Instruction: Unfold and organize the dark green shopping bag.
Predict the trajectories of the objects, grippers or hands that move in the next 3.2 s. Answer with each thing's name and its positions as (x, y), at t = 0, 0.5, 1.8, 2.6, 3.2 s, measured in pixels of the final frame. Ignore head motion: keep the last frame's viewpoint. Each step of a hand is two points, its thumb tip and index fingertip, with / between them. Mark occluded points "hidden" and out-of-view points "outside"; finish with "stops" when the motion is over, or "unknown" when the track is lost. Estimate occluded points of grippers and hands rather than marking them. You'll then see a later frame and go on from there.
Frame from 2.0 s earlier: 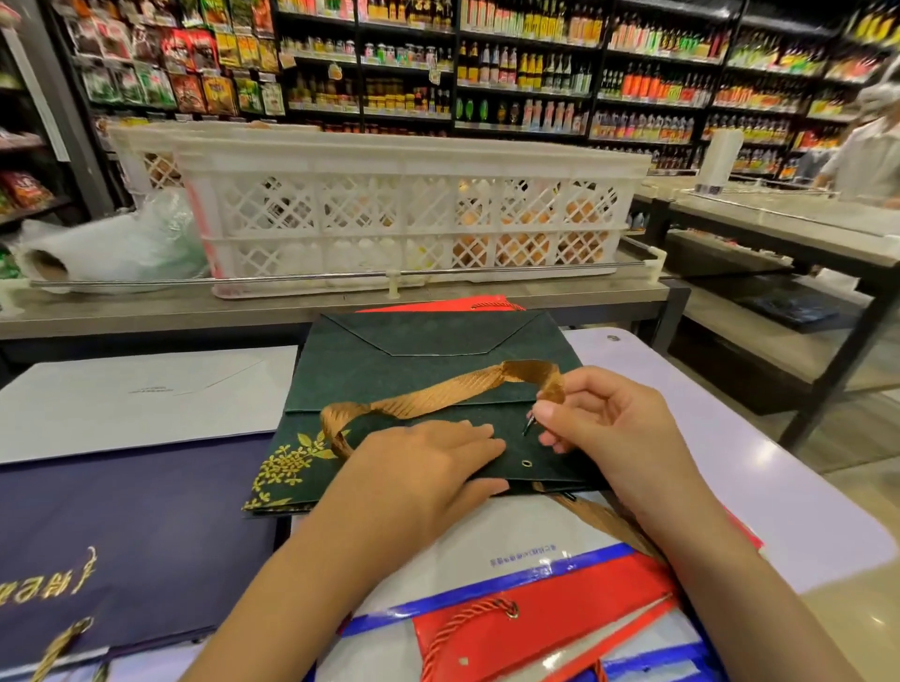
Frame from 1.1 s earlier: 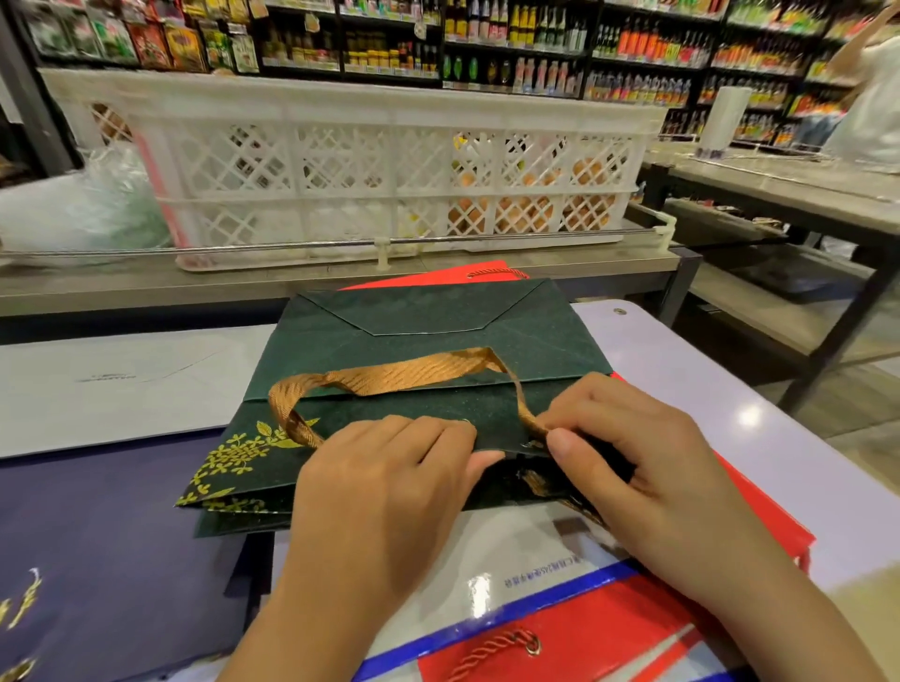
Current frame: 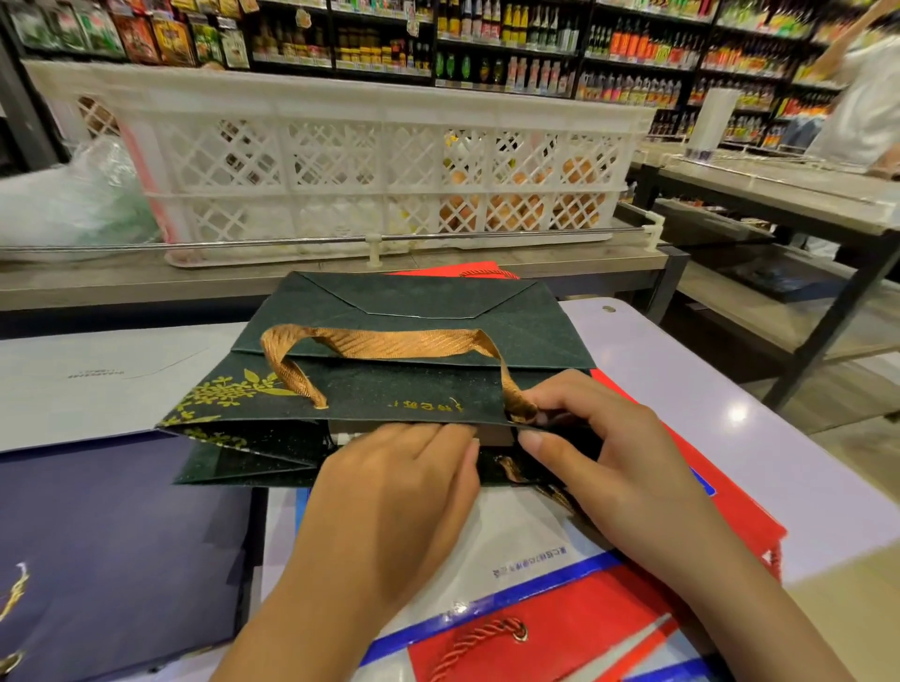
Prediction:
dark green paper bag with gold ribbon handles: (405, 363) (383, 361) (395, 356) (397, 360) (423, 361)
left hand: (469, 443)/(462, 456) (476, 438)/(470, 447) (430, 419)/(428, 402) (413, 410)/(422, 407) (418, 414)/(427, 406)
right hand: (521, 437)/(503, 425) (483, 425)/(467, 424) (493, 424)/(483, 412) (509, 401)/(514, 435) (610, 359)/(582, 368)

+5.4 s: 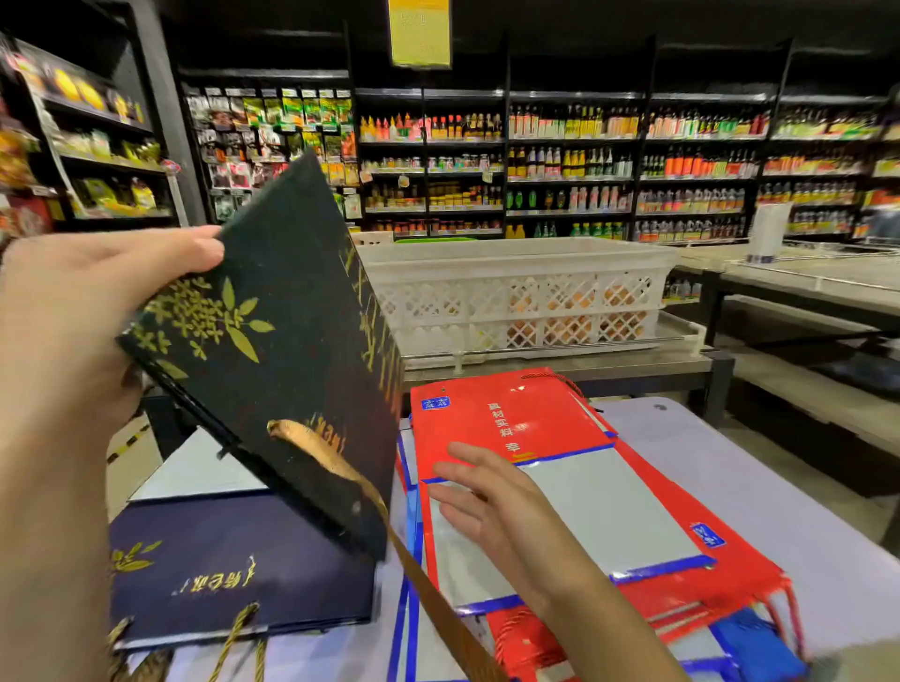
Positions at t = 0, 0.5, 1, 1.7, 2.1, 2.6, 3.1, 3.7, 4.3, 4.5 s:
dark green paper bag with gold ribbon handles: hidden hidden (387, 385) (507, 450) (506, 455) (512, 456) (507, 453) (504, 443) stops
right hand: (450, 467)/(438, 445) (470, 467)/(474, 444) (540, 452)/(521, 442) (640, 469)/(652, 452) (638, 477)/(649, 461) (640, 480)/(648, 467) (527, 475)/(532, 513) (489, 488)/(498, 508) (490, 483)/(497, 506) (504, 472)/(509, 505)

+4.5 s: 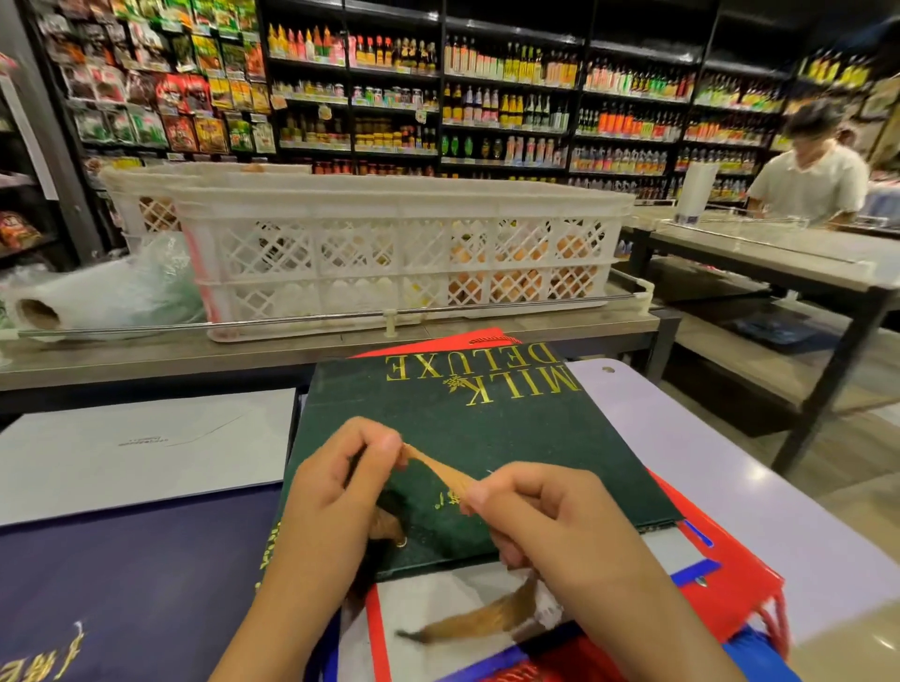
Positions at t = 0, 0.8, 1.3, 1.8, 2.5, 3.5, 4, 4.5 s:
dark green paper bag with gold ribbon handles: (457, 443) (457, 446) (465, 443) (443, 446) (433, 444) (428, 441) (431, 444) (389, 425)
left hand: (410, 427)/(411, 467) (410, 399)/(403, 455) (493, 432)/(485, 403) (513, 542)/(518, 516) (498, 515)/(497, 507) (478, 515)/(477, 501) (471, 501)/(471, 489) (480, 509)/(471, 508)
right hand: (458, 484)/(465, 527) (529, 491)/(525, 556) (560, 503)/(546, 482) (548, 472)/(551, 469) (545, 484)/(537, 475) (541, 520)/(515, 456) (535, 506)/(507, 459) (515, 458)/(483, 450)

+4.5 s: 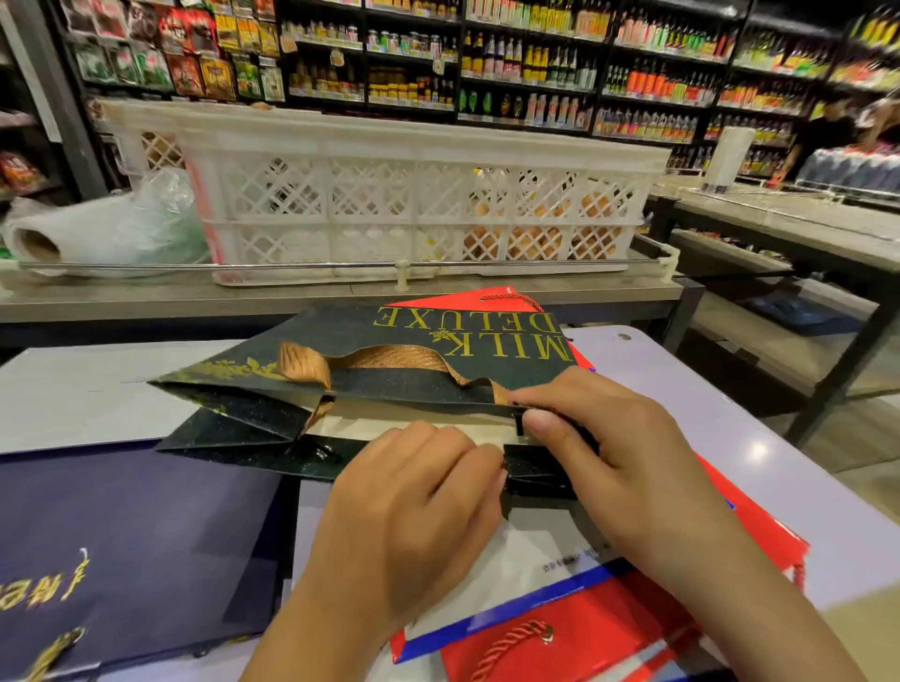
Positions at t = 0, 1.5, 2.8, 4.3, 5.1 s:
dark green paper bag with gold ribbon handles: (401, 368) (389, 371) (399, 380) (419, 425) (389, 388)
left hand: (493, 459)/(483, 458) (486, 454)/(477, 456) (441, 420)/(429, 413) (238, 474)/(220, 441) (194, 388)/(210, 323)
right hand: (535, 408)/(498, 401) (520, 430)/(487, 415) (546, 408)/(525, 441) (624, 423)/(584, 383) (677, 396)/(592, 353)

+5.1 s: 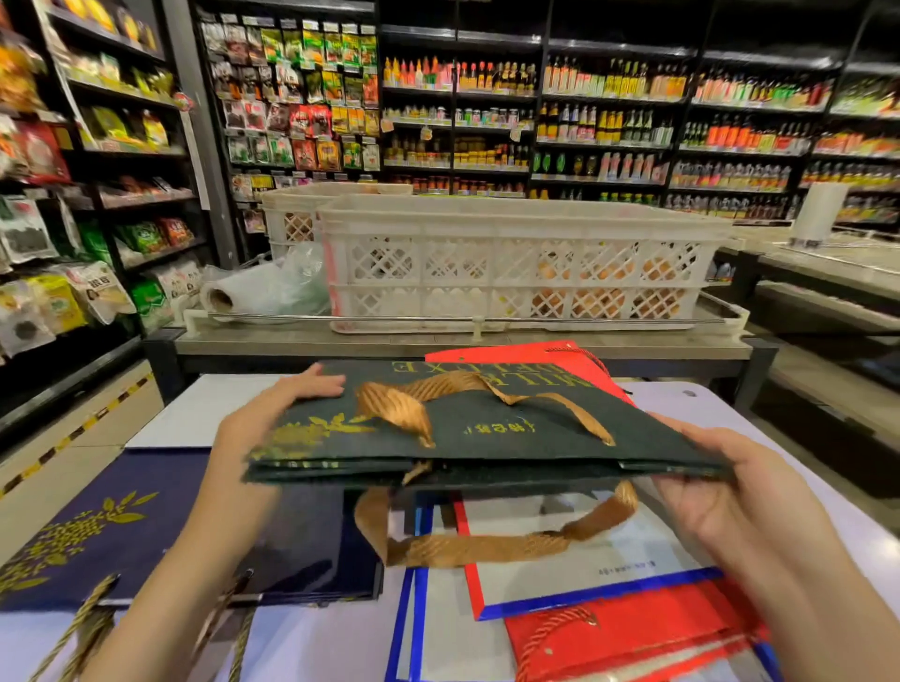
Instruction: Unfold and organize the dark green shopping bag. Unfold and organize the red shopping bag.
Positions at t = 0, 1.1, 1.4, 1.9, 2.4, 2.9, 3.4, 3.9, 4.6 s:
dark green paper bag with gold ribbon handles: (478, 415) (345, 362) (195, 429) (155, 478) (157, 470) (189, 479) stops
red paper bag with blue-edged white base: (562, 509) (562, 509) (562, 509) (562, 509) (562, 509) (562, 509) (562, 509) (553, 460) (504, 461)
left hand: (338, 409)/(355, 365) (235, 371)/(220, 328) (127, 425)/(123, 383) (111, 468)/(115, 443) (161, 453)/(162, 429) (216, 488)/(215, 432) (251, 468)/(244, 433) (470, 490)/(447, 495) (387, 437)/(351, 497)
right hand: (691, 439)/(632, 404) (498, 382)/(511, 351) (352, 461)/(369, 413) (330, 498)/(360, 439) (311, 471)/(340, 417) (249, 486)/(323, 439) (288, 467)/(319, 448) (568, 523)/(568, 475) (609, 585)/(580, 558)

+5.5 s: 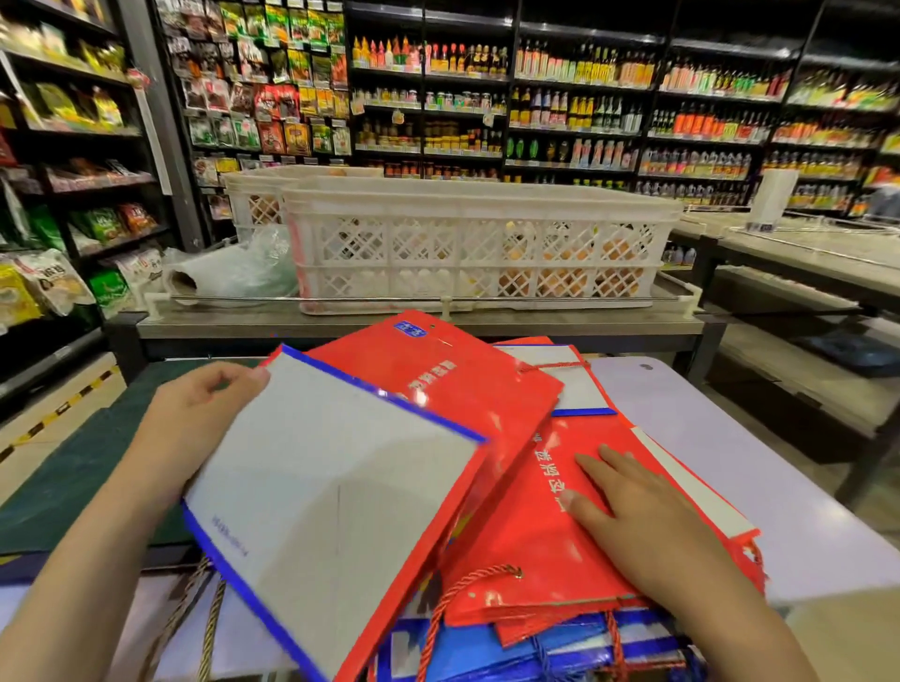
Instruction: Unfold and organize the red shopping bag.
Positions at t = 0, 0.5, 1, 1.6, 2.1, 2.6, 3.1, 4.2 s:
red paper bag with blue-edged white base: (387, 429) (391, 481) (423, 456) (420, 459) (412, 475) (476, 396) (521, 401) (510, 418)
left hand: (267, 371)/(272, 391) (298, 425)/(289, 441) (319, 411)/(306, 430) (321, 393)/(310, 414) (335, 366)/(326, 365) (331, 352)/(305, 316) (430, 406)/(423, 450) (426, 485)/(465, 456)
right hand: (559, 484)/(570, 437) (584, 389)/(559, 365) (613, 317)/(599, 321) (566, 347)/(537, 346) (469, 349)/(462, 315) (543, 300)/(557, 310) (609, 367)/(601, 373) (495, 559)/(499, 559)

